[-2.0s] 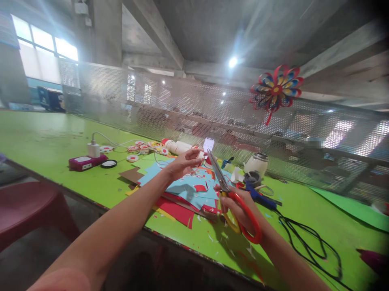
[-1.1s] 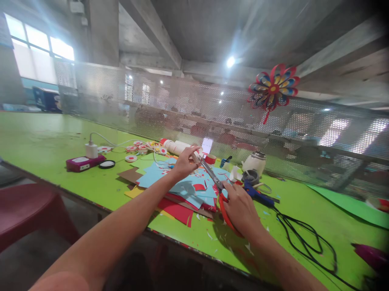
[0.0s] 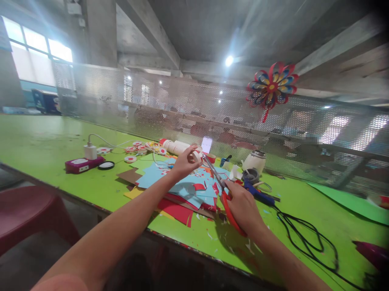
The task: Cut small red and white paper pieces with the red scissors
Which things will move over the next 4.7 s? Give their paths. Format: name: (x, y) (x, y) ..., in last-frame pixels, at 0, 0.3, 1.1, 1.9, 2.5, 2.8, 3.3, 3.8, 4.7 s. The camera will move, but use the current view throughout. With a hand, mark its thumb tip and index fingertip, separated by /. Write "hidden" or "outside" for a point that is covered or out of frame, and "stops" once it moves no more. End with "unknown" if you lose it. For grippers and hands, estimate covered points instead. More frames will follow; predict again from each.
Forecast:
right hand: (225, 193)/(221, 183) (224, 190)/(220, 181) (227, 198)/(220, 181) (230, 198)/(222, 182) (231, 195)/(224, 182) (233, 195)/(226, 180) (232, 195)/(226, 181) (233, 196)/(227, 183) (230, 198)/(218, 188)

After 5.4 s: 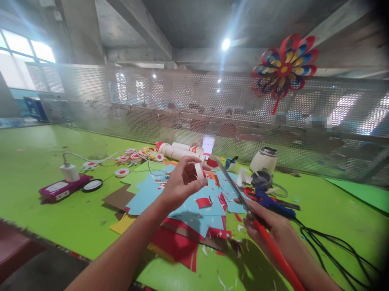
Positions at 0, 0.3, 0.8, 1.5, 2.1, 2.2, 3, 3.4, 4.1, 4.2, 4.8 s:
scissors with red and yellow handles: (248, 211) (247, 213) (247, 214) (259, 203) (247, 209) (247, 208) (239, 214) (237, 213) stops
small round red and white paper cup base: (198, 171) (200, 172) (199, 170) (211, 184) (214, 187) (213, 187) (205, 178) (197, 173) (194, 170) (194, 170) (204, 173)
left hand: (207, 182)/(202, 165) (208, 183)/(203, 167) (210, 182)/(202, 159) (219, 196)/(216, 172) (212, 189)/(222, 179) (208, 184)/(220, 176) (199, 169)/(208, 169) (193, 168)/(195, 170) (188, 164)/(197, 165) (189, 164)/(199, 164) (209, 180)/(206, 161)
right hand: (251, 222)/(236, 204) (249, 223)/(233, 205) (244, 219)/(233, 204) (245, 205)/(242, 190) (237, 209)/(234, 197) (236, 208)/(233, 197) (229, 212)/(227, 204) stops

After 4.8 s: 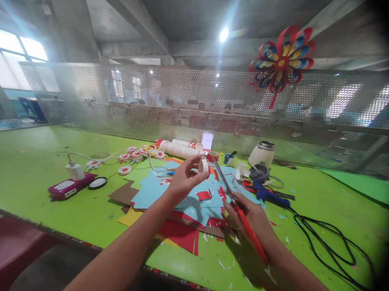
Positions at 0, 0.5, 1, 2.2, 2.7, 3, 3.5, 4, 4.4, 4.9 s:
scissors with red and yellow handles: (234, 202) (236, 199) (240, 197) (227, 198) (242, 189) (239, 191) (242, 193) (233, 199) (227, 210) (229, 212)
small round red and white paper cup base: (204, 168) (205, 171) (206, 173) (215, 206) (227, 193) (227, 194) (217, 183) (199, 170) (192, 164) (194, 164)
left hand: (208, 174)/(205, 157) (212, 180)/(206, 160) (205, 169)/(209, 162) (220, 189)/(224, 209) (225, 194)/(232, 195) (226, 196)/(232, 195) (213, 187)/(220, 183) (195, 170)/(204, 165) (187, 159)/(197, 161) (187, 162)/(197, 161)
right hand: (227, 204)/(226, 194) (227, 201)/(227, 192) (230, 199)/(229, 191) (222, 202)/(216, 190) (231, 192)/(233, 179) (230, 194)/(232, 180) (232, 196)/(231, 185) (225, 201)/(223, 191) (219, 213)/(216, 215) (219, 215)/(215, 214)

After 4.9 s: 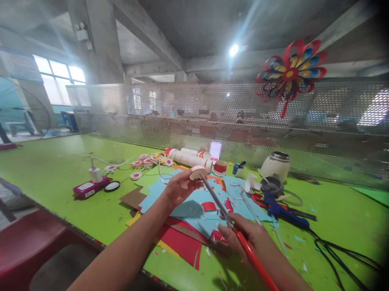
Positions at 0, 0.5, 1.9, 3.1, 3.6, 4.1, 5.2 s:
scissors with red and yellow handles: (232, 224) (232, 223) (234, 222) (233, 221) (233, 219) (230, 217) (230, 216)
left hand: (192, 170)/(202, 170) (195, 173)/(205, 170) (199, 175)/(205, 169) (201, 176)/(206, 172) (195, 174)/(200, 167) stops
right hand: (220, 225)/(217, 225) (219, 225)/(221, 223) (221, 223)/(221, 221) (221, 221)/(229, 233) (224, 221)/(224, 227) (228, 224)/(222, 241) (229, 221)/(217, 229)

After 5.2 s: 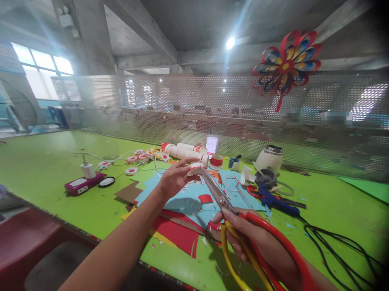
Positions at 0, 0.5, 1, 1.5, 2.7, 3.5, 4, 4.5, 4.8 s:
left hand: (191, 168)/(199, 160) (192, 168)/(200, 162) (192, 168)/(200, 162) (192, 168)/(200, 162) (192, 168)/(199, 163) (192, 168)/(200, 164) (195, 171)/(203, 168) stops

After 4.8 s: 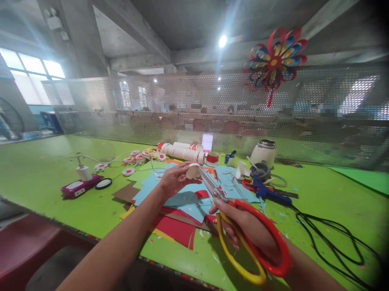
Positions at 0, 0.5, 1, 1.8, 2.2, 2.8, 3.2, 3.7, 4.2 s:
scissors with red and yellow handles: (220, 196) (220, 198) (219, 202) (220, 205) (220, 205) (220, 207) (222, 202) (224, 202) (217, 205)
small round red and white paper cup base: (193, 171) (191, 169) (190, 161) (189, 161) (189, 162) (190, 162) (190, 163) (187, 157) (182, 163)
left hand: (190, 167)/(197, 165) (189, 166)/(196, 162) (189, 168)/(194, 154) (194, 172)/(194, 153) (194, 171)/(195, 152) (195, 171)/(195, 154) (196, 169)/(195, 155) (187, 161)/(190, 153) (176, 151)/(190, 163)
right hand: (214, 200)/(213, 215) (216, 201)/(228, 234) (210, 207)/(212, 216) (210, 208)/(209, 207) (212, 208)/(210, 209) (211, 208)/(213, 219) (214, 208)/(214, 210) (216, 205)/(214, 203) (215, 214)/(208, 219)

